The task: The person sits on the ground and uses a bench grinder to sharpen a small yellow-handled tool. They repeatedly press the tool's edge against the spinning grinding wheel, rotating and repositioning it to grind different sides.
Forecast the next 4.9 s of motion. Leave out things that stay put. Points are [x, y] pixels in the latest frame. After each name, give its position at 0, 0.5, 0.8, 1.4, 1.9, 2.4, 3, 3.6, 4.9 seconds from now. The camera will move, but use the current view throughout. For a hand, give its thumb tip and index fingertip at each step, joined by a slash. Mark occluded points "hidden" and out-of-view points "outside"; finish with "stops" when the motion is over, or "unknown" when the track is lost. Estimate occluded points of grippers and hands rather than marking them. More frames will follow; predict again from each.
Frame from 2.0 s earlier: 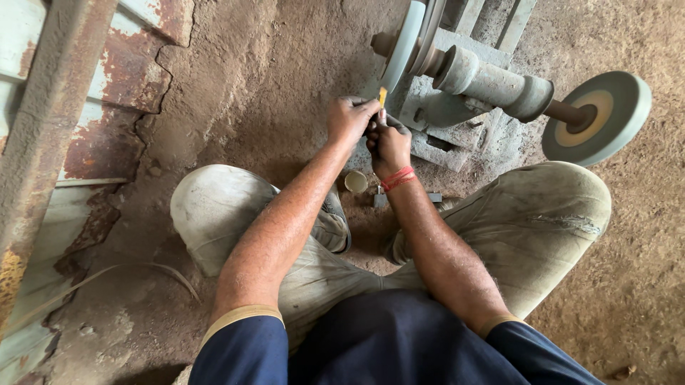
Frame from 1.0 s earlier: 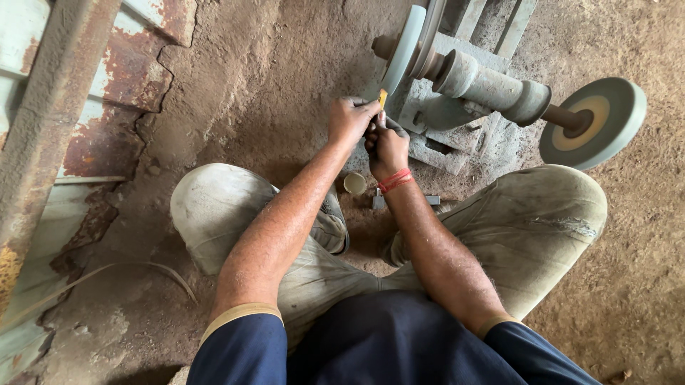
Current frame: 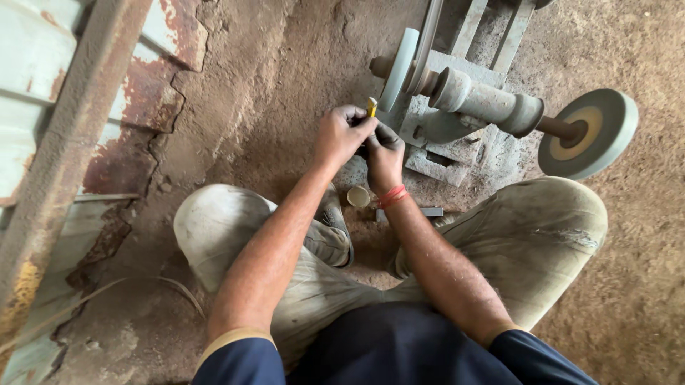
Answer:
small yellow tool bit: [371, 109] [385, 114] [392, 115] [390, 110] [383, 116] stops
left hand: [372, 118]/[367, 120] [390, 122]/[388, 108] [396, 122]/[399, 105] [387, 118]/[389, 119] [378, 122]/[380, 123] stops
right hand: [369, 127]/[363, 121] [378, 127]/[381, 115] [385, 124]/[391, 114] [384, 123]/[378, 121] [382, 126]/[375, 133] [382, 126]/[374, 132] [378, 127]/[372, 131] [376, 131]/[372, 130] [372, 139]/[373, 132]

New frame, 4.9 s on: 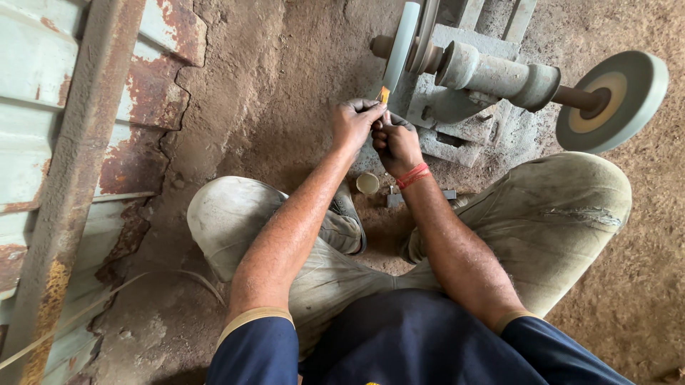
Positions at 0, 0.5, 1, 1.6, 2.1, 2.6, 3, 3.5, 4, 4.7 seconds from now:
small yellow tool bit: [384, 97] [382, 93] [382, 116] [390, 119] [387, 105] [386, 102] [380, 102] hidden hidden [373, 145]
left hand: [384, 104]/[385, 110] [386, 103]/[380, 109] [399, 120]/[384, 104] [410, 123]/[403, 102] [404, 113]/[402, 93] [402, 110]/[400, 93] [400, 109]/[389, 94] [367, 159]/[346, 149] [367, 170]/[343, 159] [371, 138]/[374, 147]
right hand: [378, 124]/[378, 117] [379, 113]/[370, 113] [384, 123]/[379, 107] [393, 118]/[395, 100] [386, 117]/[397, 101] [385, 115]/[397, 99] [383, 118]/[388, 104] [376, 185]/[378, 176] [363, 188]/[365, 180] [378, 145]/[375, 147]

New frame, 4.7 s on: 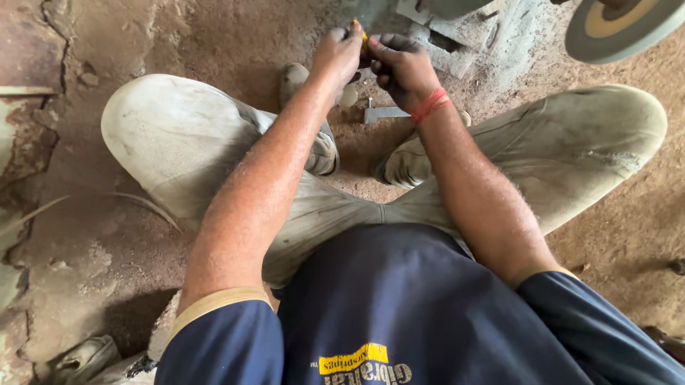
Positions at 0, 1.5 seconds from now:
small yellow tool bit: [364, 40] outside
steel try square: [394, 112] [415, 98]
left hand: [361, 29]/[363, 44] outside
right hand: [372, 39]/[368, 41] [415, 103]/[416, 97]

